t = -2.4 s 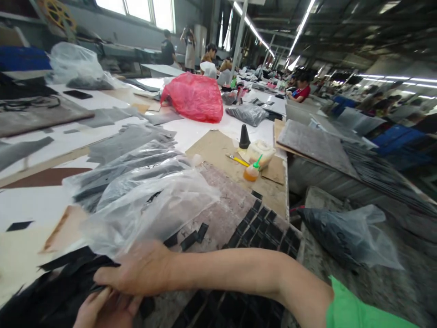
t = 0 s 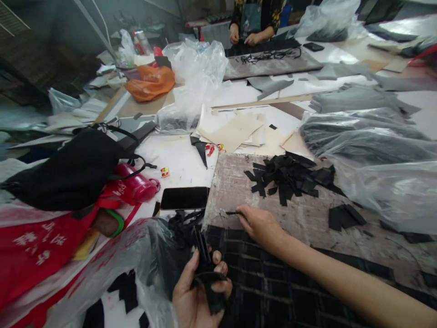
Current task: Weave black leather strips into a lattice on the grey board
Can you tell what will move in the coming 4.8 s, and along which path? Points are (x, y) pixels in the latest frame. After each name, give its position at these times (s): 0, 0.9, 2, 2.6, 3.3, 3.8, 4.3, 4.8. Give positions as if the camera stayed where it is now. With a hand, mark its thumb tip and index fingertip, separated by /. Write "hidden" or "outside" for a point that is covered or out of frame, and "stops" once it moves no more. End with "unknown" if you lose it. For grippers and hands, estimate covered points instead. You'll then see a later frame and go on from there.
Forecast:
bunch of black leather strips: (208, 272) (208, 265) (220, 260) (219, 264) (237, 264) stops
black leather strip: (233, 212) (217, 219) stops
black leather strip: hidden hidden hidden hidden (240, 232) (246, 228) (254, 223) (254, 225)
left hand: (204, 252)/(209, 250) (204, 248)/(210, 246) (219, 245)/(227, 246) (218, 251)/(225, 252) (237, 245)/(243, 245) (236, 244)/(239, 245) (232, 247)/(235, 252) (232, 247)/(234, 251)
right hand: (240, 216)/(237, 215) (220, 224)/(216, 224) (234, 219)/(240, 222) (228, 222)/(227, 220) (242, 221)/(244, 229) (247, 215)/(251, 224) (256, 225)/(258, 227) (258, 228)/(258, 226)

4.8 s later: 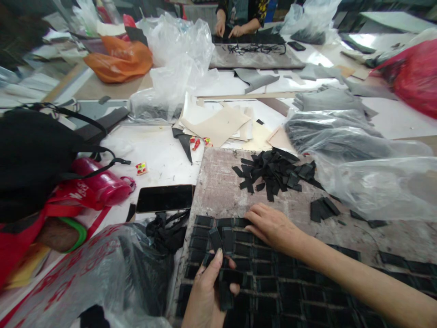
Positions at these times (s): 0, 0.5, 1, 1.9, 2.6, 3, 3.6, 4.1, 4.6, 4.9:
bunch of black leather strips: (224, 267) (244, 275) (246, 276) (254, 283) (286, 289) (288, 274) (303, 283) (331, 284) (355, 282) (355, 278)
black leather strip: hidden (254, 232) (265, 226) hidden (264, 229) stops
black leather strip: hidden hidden hidden (244, 243) (284, 236) stops
black leather strip: hidden hidden hidden hidden hidden (289, 264) (303, 237) stops
left hand: (222, 249)/(224, 253) (244, 256)/(244, 259) (246, 257)/(241, 258) (256, 256)/(256, 258) (285, 260)/(278, 264) (279, 244)/(285, 245) (296, 253)/(299, 255) (323, 252)/(323, 251) (355, 254)/(334, 240) (349, 246)/(331, 236)
right hand: (248, 226)/(248, 223) (256, 231)/(265, 245) (265, 224)/(268, 225) (253, 243)/(257, 250) (287, 229)/(291, 229) (306, 268)/(314, 276) (312, 236)/(316, 239) (331, 249)/(333, 255) (359, 264)/(362, 271) (367, 252)/(366, 263)

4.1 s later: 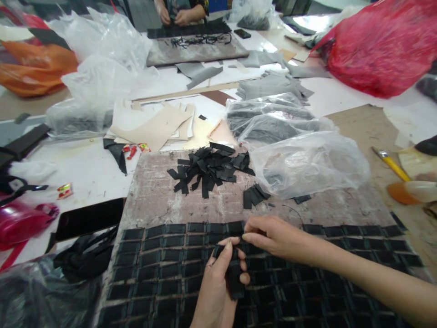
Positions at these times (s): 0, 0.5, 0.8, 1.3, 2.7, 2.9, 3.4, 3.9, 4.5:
bunch of black leather strips: (234, 272) (257, 263) (260, 259) (259, 262) (234, 254) (232, 256) (239, 253) (244, 254) (252, 254)
black leather strip: hidden (260, 236) (262, 237) (267, 243) (256, 221) (255, 221) (254, 222) (259, 222) (259, 222)
black leather strip: hidden hidden hidden hidden hidden hidden hidden (257, 195) (279, 219)
left hand: (232, 241)/(237, 240) (257, 237)/(253, 225) (255, 230)/(252, 221) (257, 232)/(262, 233) (243, 243)/(235, 230) (242, 247)/(232, 232) (249, 245)/(241, 228) (250, 244)/(245, 227) (262, 243)/(252, 230)
right hand: (244, 235)/(249, 240) (262, 245)/(267, 250) (267, 233)/(272, 242) (286, 252)/(273, 251) (263, 218)/(262, 219) (258, 223)/(257, 220) (252, 230)/(251, 224) (257, 195)/(250, 197) (283, 220)/(283, 219)

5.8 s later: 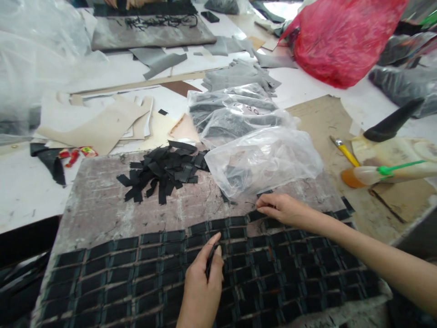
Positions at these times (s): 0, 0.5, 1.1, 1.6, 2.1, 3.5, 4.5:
bunch of black leather strips: (211, 260) (216, 262) (252, 273) (251, 266) (231, 279) (267, 264) (270, 236)
black leather strip: hidden hidden hidden hidden hidden (271, 247) (281, 218)
left hand: (221, 247)/(219, 235) (225, 253)/(223, 237) (269, 271)/(267, 284) (263, 257)/(262, 272) (250, 263)/(248, 268) (281, 267)/(266, 237) (276, 215)/(277, 229)
right hand: (261, 209)/(259, 213) (254, 219)/(255, 220) (260, 260)/(264, 267) (276, 260)/(261, 254) (268, 231)/(261, 225) (278, 253)/(282, 263) (295, 218)/(294, 222)

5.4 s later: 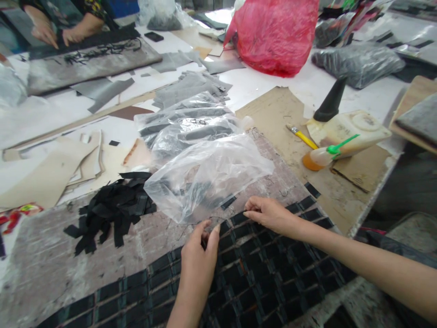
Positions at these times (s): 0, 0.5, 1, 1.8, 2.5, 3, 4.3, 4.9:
bunch of black leather strips: (206, 240) (198, 215) (209, 215) (206, 211) (230, 225) (259, 233) hidden hidden
clear plastic bag: (207, 178) (201, 167) (201, 176) (198, 165) (223, 180) stops
black leather strip: hidden hidden hidden hidden hidden (261, 226) (285, 199) (288, 200)
left hand: (220, 227)/(215, 224) (202, 187)/(203, 184) (213, 210)/(213, 195) (214, 210)/(210, 207) (246, 222)/(236, 209) (259, 201)/(271, 213) (277, 220)/(269, 218) (273, 220)/(264, 223)
right hand: (246, 213)/(247, 214) (232, 202)/(229, 199) (262, 214)/(261, 211) (217, 204)/(217, 208) (276, 203)/(274, 206) (263, 235)/(256, 224) (287, 195)/(286, 194) (289, 209)/(285, 207)

